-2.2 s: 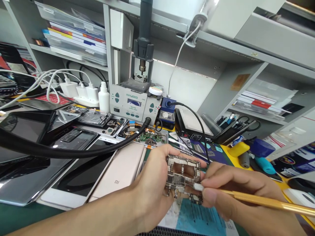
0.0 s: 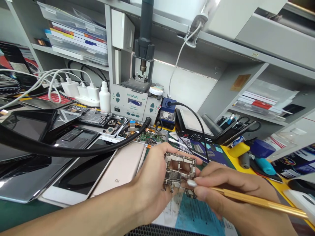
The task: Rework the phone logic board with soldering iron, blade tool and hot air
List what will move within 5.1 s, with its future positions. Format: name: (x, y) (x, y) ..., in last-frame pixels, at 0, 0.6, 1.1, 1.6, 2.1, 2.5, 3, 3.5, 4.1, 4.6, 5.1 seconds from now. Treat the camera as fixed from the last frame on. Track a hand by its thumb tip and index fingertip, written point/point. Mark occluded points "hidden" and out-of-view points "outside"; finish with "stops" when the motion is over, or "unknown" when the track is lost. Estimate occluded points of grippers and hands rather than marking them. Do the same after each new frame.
gold-handled blade tool: (242, 197) (238, 193) (235, 188) (234, 186) (240, 191) (240, 193) (239, 192) (240, 190) (243, 191) (246, 195) (249, 196)
left hand: (177, 152)/(198, 159) (177, 151)/(196, 157) (176, 151)/(196, 155) (176, 151)/(198, 156) (178, 151)/(198, 156) (178, 151)/(198, 156) (177, 149)/(198, 157) (176, 150)/(198, 157) (177, 150)/(202, 159) (179, 150)/(202, 159) (179, 151)/(204, 161)
right hand: (192, 188)/(192, 186) (191, 187)/(191, 186) (192, 179)/(194, 181) (195, 179)/(196, 180) (196, 187)/(197, 190) (194, 186)/(194, 186) (193, 187)/(192, 185) (194, 184)/(195, 186) (198, 184)/(201, 189) (200, 185)/(202, 189) (202, 186)/(206, 191)

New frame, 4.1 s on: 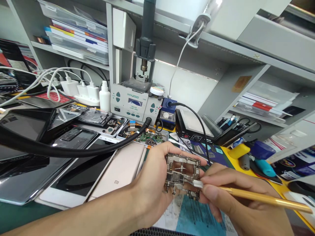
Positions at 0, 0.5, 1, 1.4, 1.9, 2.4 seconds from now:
gold-handled blade tool: (247, 195) (250, 198) stops

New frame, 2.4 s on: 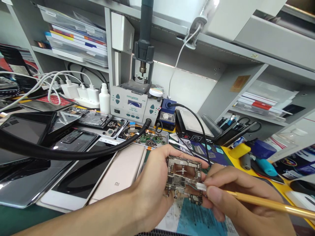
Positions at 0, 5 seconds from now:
left hand: (177, 154)/(205, 164) (178, 145)/(203, 163)

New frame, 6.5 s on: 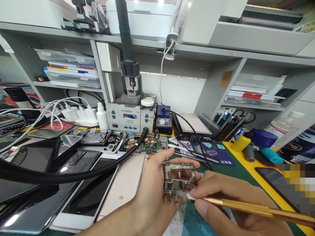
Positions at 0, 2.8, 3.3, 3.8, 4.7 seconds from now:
phone logic board: (179, 182) (179, 183) (180, 183) (181, 184) (178, 176)
gold-handled blade tool: (244, 207) hidden hidden (248, 204) (221, 193)
left hand: (171, 150)/(196, 164) (172, 150)/(196, 164) (173, 149)/(196, 163) (172, 150)/(198, 163) (176, 150)/(193, 152)

